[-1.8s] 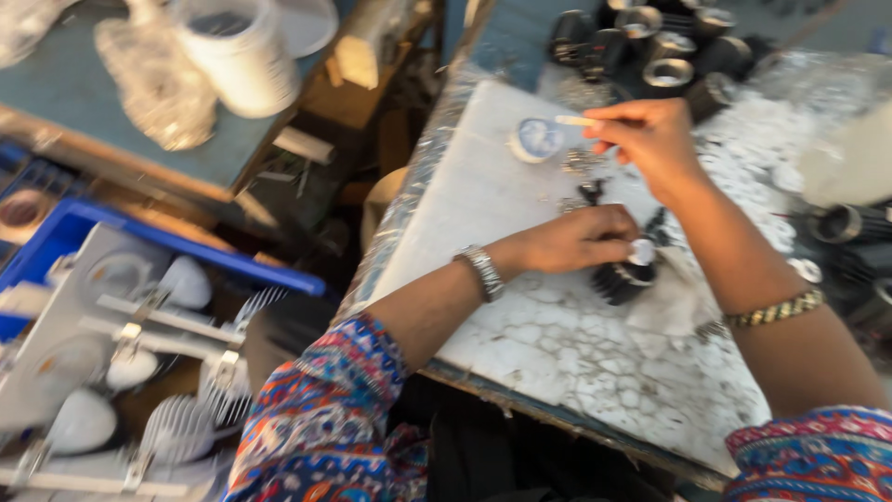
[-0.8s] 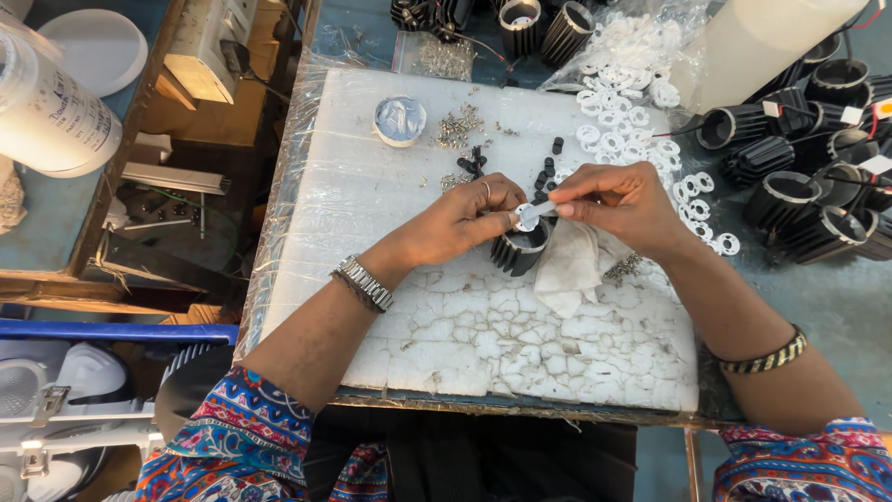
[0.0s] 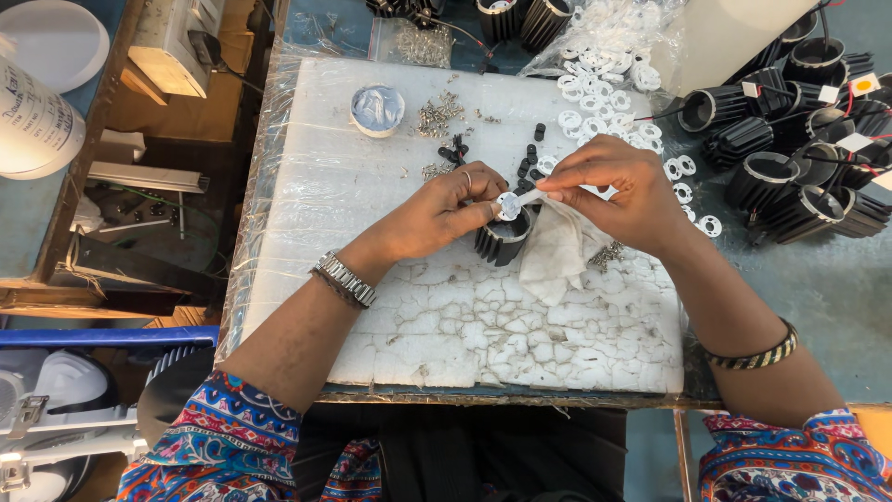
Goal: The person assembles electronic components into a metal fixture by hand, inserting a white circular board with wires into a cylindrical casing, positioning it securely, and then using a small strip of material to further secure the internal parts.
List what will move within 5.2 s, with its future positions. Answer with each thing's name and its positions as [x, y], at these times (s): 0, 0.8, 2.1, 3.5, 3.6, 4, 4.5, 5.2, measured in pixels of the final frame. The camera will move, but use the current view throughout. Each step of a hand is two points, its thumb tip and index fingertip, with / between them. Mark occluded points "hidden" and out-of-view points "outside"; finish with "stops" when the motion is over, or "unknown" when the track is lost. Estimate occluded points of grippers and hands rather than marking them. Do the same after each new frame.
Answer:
black finned cylindrical casing: [503, 237] [500, 240] [494, 244] [478, 268] [475, 264] [469, 247] [474, 230] [474, 220]
white circular LED holder ring: [507, 206] [506, 207] [504, 218] [483, 258] [475, 259] [475, 235] stops
square LED chip with wires: [507, 206] [506, 207] [504, 218] [483, 259] [475, 260] [475, 236] [478, 228] [480, 229]
left hand: [494, 210]/[501, 212] [491, 212]/[498, 211] [493, 224]/[485, 221] [470, 261]/[466, 260] [466, 257]/[462, 250] [463, 234]/[470, 228] [468, 251]/[469, 209] [480, 253]/[467, 219]
right hand: [552, 198]/[542, 183] [558, 177]/[550, 167] [480, 125]/[461, 113] [510, 237]/[464, 191] [510, 252]/[462, 207] [524, 247]/[474, 192] [522, 237]/[494, 215] [516, 253]/[490, 223]

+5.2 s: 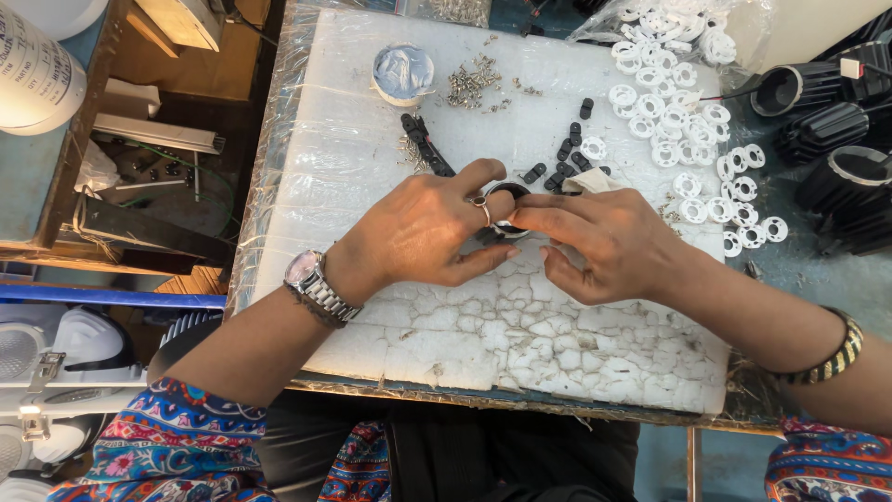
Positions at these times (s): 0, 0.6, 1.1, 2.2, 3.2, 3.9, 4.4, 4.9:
black finned cylindrical casing: [505, 209] [509, 219] [507, 227] [498, 230] [496, 233] [485, 232] [499, 238] [497, 237]
white circular LED holder ring: [507, 223] [513, 219] [516, 220] [509, 208] [504, 210] stops
square LED chip with wires: [511, 220] [513, 221] [516, 220] [509, 208] [504, 211] stops
left hand: [510, 250]/[496, 208] [500, 248]/[501, 209] [498, 220]/[493, 219] [499, 191]/[508, 200] [482, 221]/[492, 216] [476, 207]/[481, 208] [483, 210]/[499, 203] [482, 217]/[494, 206]
right hand: [551, 249]/[524, 215] [552, 239]/[530, 212] [542, 206]/[524, 204] [529, 217]/[512, 181] [519, 210]/[506, 161] [521, 220]/[502, 190] stops

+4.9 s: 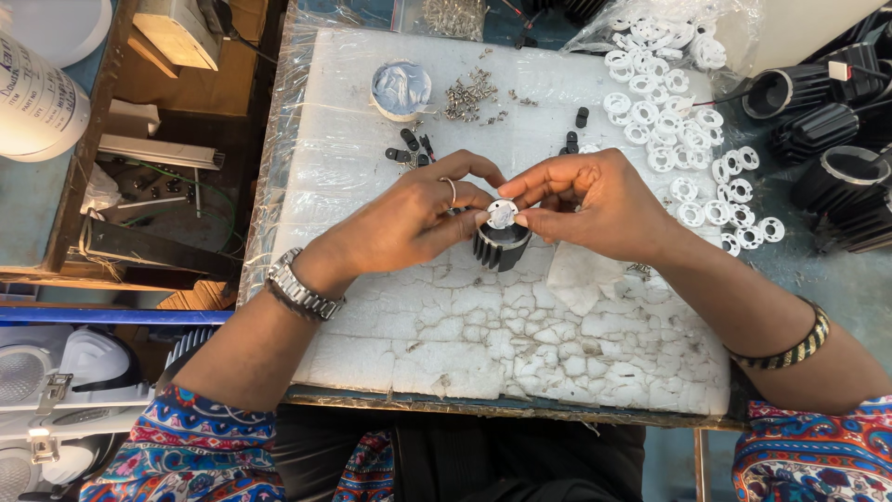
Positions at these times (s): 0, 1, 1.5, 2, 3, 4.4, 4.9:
black finned cylindrical casing: [500, 243] [499, 254] [502, 257] [501, 256] [500, 255] [500, 199] [505, 220]
white circular LED holder ring: [502, 213] [508, 227] [509, 229] [514, 229] [522, 242] [534, 194] [534, 210]
square LED chip with wires: [502, 215] [508, 229] [509, 230] [513, 230] [522, 243] [536, 199] [538, 214]
left hand: [485, 223]/[496, 212] [492, 231]/[500, 229] [489, 233]/[492, 225] [495, 233]/[494, 227] [499, 296]/[509, 214] [491, 243]/[447, 232] [506, 255]/[519, 182]
right hand: [524, 220]/[506, 193] [523, 230]/[505, 208] [532, 232]/[523, 212] [528, 215]/[518, 206] [531, 226]/[533, 219] [546, 183]/[547, 176] [543, 194]/[542, 190]

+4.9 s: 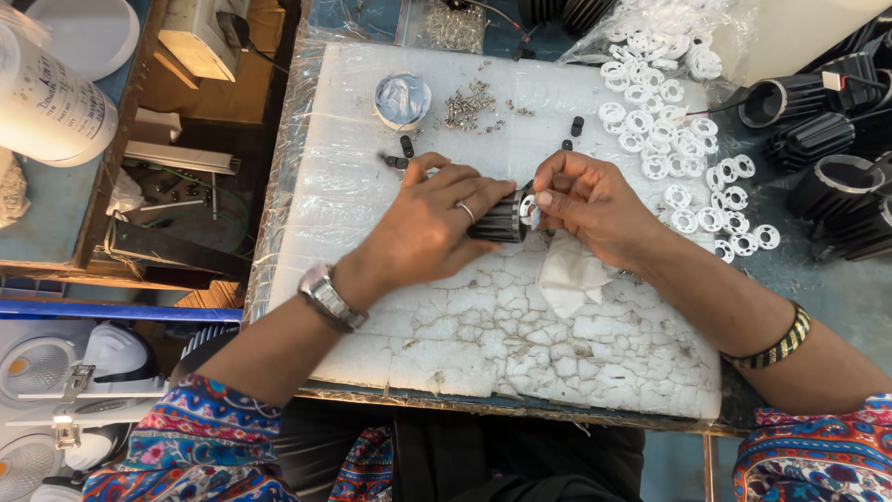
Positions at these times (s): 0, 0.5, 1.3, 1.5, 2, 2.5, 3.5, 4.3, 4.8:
black finned cylindrical casing: [499, 219] [492, 215] [491, 215] [492, 219] [488, 217] [493, 187] [522, 212] [525, 205] [527, 200]
white circular LED holder ring: [530, 211] [520, 214] [540, 149] stops
square LED chip with wires: [534, 215] [524, 219] [535, 212] [531, 210] [523, 205] [515, 200] [540, 237] [565, 215] [568, 208]
left hand: [500, 253]/[512, 183] [483, 253]/[500, 187] [481, 252]/[496, 187] [487, 252]/[501, 191] [472, 247]/[490, 191] [477, 229]/[484, 158] [469, 196]/[476, 191] [475, 191]/[473, 184] [472, 190]/[479, 182]
right hand: [539, 195]/[538, 192] [531, 202]/[528, 197] [542, 212]/[546, 199] [522, 239]/[526, 225] [520, 231]/[530, 232] [496, 256]/[521, 136] [509, 258]/[536, 181] [525, 245]/[540, 166] [526, 240]/[545, 166]

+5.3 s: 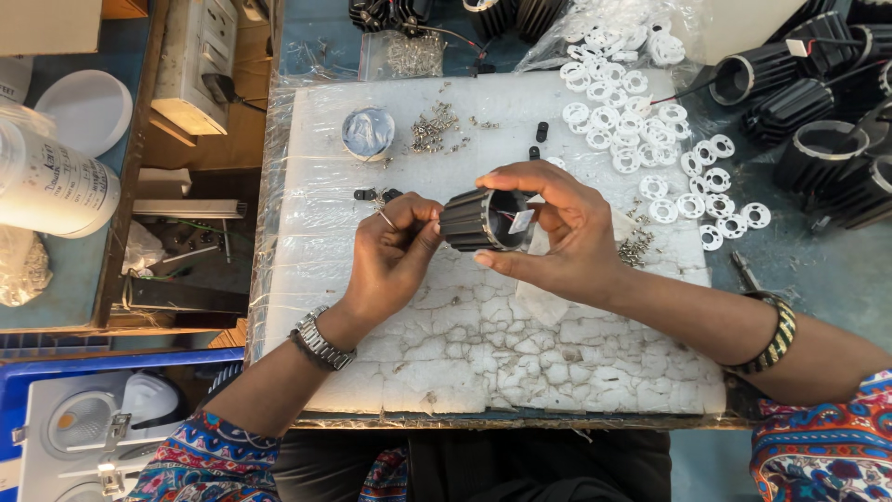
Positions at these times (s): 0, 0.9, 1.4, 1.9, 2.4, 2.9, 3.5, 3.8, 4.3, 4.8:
black finned cylindrical casing: [485, 222] [495, 207] [498, 202] [462, 210] [491, 365] [501, 441] [496, 431] [509, 387] [494, 397] [468, 400]
square LED chip with wires: [521, 222] hidden hidden [418, 186] [538, 368] [507, 494] [485, 456] [503, 399] [462, 436] [462, 411]
left hand: [440, 225]/[444, 223] [457, 246]/[449, 239] [431, 285]/[431, 265] [405, 301]/[400, 292] [439, 405]/[452, 389] [436, 487]/outside [446, 492]/outside [452, 467]/[452, 468] [433, 496]/[417, 485] [440, 488]/[429, 484]
right hand: [485, 259]/[486, 185] [524, 202]/[493, 136] [523, 199]/[472, 119] [489, 230]/[470, 91] [505, 442]/[575, 208] outside/[573, 354] [538, 481]/[525, 383] [555, 419]/[533, 347] [537, 431]/[516, 345] [483, 460]/[560, 356]

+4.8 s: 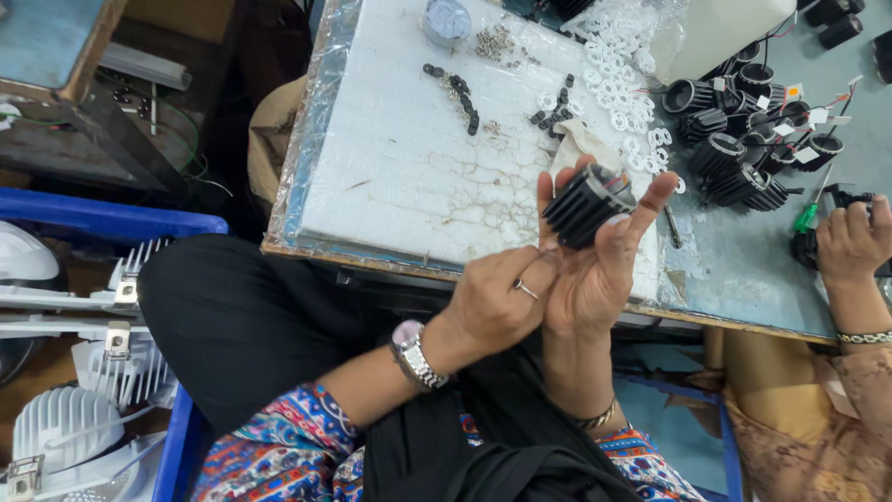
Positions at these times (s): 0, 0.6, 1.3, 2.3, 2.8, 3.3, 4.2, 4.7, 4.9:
black finned cylindrical casing: [588, 206] [534, 259] [516, 265] [510, 284] [507, 281] [512, 265] [519, 280] [511, 277] [509, 278]
square LED chip with wires: [622, 187] [550, 259] [512, 264] [521, 288] [514, 273] [505, 249] [504, 263] [498, 255] [498, 256]
left hand: [550, 271]/[553, 259] [481, 271]/[490, 275] [477, 277]/[488, 255] [497, 291]/[498, 284] [503, 285]/[490, 276] [513, 265]/[505, 273] [513, 277]/[514, 280] [504, 272]/[506, 273] [506, 272]/[508, 273]
right hand: [623, 225]/[669, 175] [515, 294]/[620, 235] [478, 289]/[599, 245] [480, 311]/[614, 262] [481, 307]/[607, 258] [479, 288]/[589, 251] [479, 283]/[563, 292] [475, 275]/[554, 284] [470, 278]/[549, 286]

